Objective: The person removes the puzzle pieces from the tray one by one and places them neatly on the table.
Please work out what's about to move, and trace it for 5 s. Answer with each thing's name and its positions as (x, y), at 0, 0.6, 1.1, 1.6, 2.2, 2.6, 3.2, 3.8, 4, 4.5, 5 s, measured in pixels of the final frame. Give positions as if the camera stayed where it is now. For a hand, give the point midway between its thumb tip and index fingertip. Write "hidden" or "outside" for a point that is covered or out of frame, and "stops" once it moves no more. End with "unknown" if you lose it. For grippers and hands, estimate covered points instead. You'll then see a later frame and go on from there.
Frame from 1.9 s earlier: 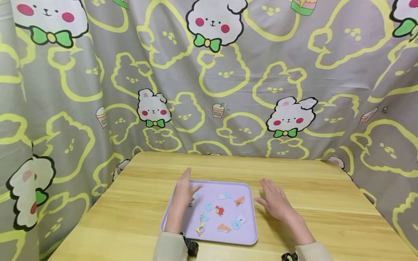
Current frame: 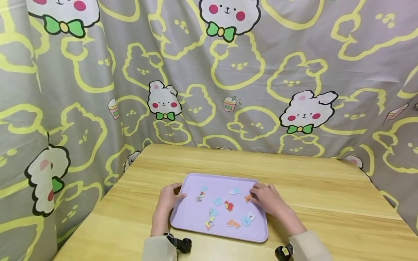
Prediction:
orange puzzle piece: (249, 198) (249, 198) (248, 198) (249, 196) (247, 189) (250, 189) (255, 189) (263, 190) (266, 190) (274, 191) (276, 192)
right hand: (251, 199) (252, 199) (252, 198) (251, 199) (248, 193) (251, 192) (257, 192) (265, 193) (268, 193) (276, 194) (277, 194)

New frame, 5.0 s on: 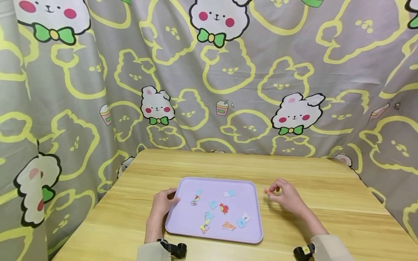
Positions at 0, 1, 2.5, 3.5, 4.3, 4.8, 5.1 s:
right hand: (271, 195) (271, 200) (261, 200) (249, 210) (245, 221) stops

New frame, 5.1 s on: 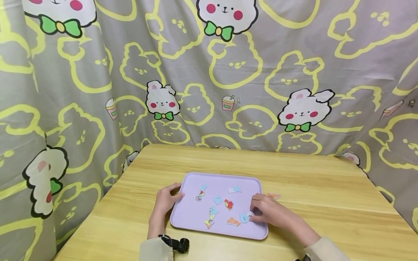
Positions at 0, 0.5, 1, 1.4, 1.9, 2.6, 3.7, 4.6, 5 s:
blue and white puzzle piece with dark mark: (246, 217) (246, 211) (246, 202) (251, 201) (260, 197) (276, 194) (294, 194) (293, 198) (293, 199)
right hand: (252, 219) (252, 212) (251, 207) (255, 204) (264, 201) (282, 199) (301, 199) (300, 203) (299, 204)

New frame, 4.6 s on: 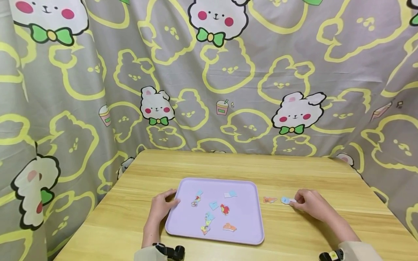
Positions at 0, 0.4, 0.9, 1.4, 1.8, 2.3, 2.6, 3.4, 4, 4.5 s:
plain white and blue puzzle piece: (230, 194) (230, 194) (230, 194) (230, 194) (230, 194) (230, 194) (230, 194) (229, 196) (232, 189) (233, 186)
right hand: (295, 206) (294, 206) (291, 201) (275, 195) (259, 193) (245, 193) (237, 195) (232, 198) (235, 192) (235, 190)

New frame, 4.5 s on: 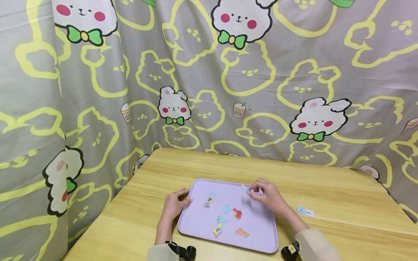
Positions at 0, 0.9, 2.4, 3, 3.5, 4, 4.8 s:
plain white and blue puzzle piece: (248, 190) (259, 191) (290, 195) (301, 198) (313, 201) (322, 205) (323, 211)
right hand: (250, 194) (262, 195) (293, 201) (306, 204) (319, 208) (329, 211) (329, 218)

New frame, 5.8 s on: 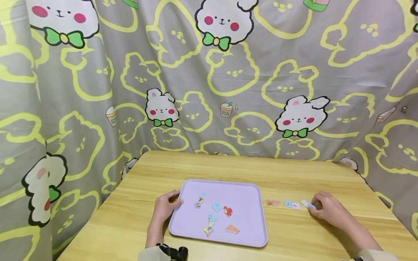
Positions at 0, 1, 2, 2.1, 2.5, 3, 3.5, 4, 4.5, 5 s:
red and yellow puzzle piece: (227, 211) (227, 211) (227, 211) (227, 211) (228, 212) (227, 212) (228, 211) (226, 207) (227, 202) (234, 200)
right hand: (313, 209) (274, 203) (235, 207) (232, 209) (227, 214) (227, 216) (230, 216) (227, 210) (228, 206) (235, 204)

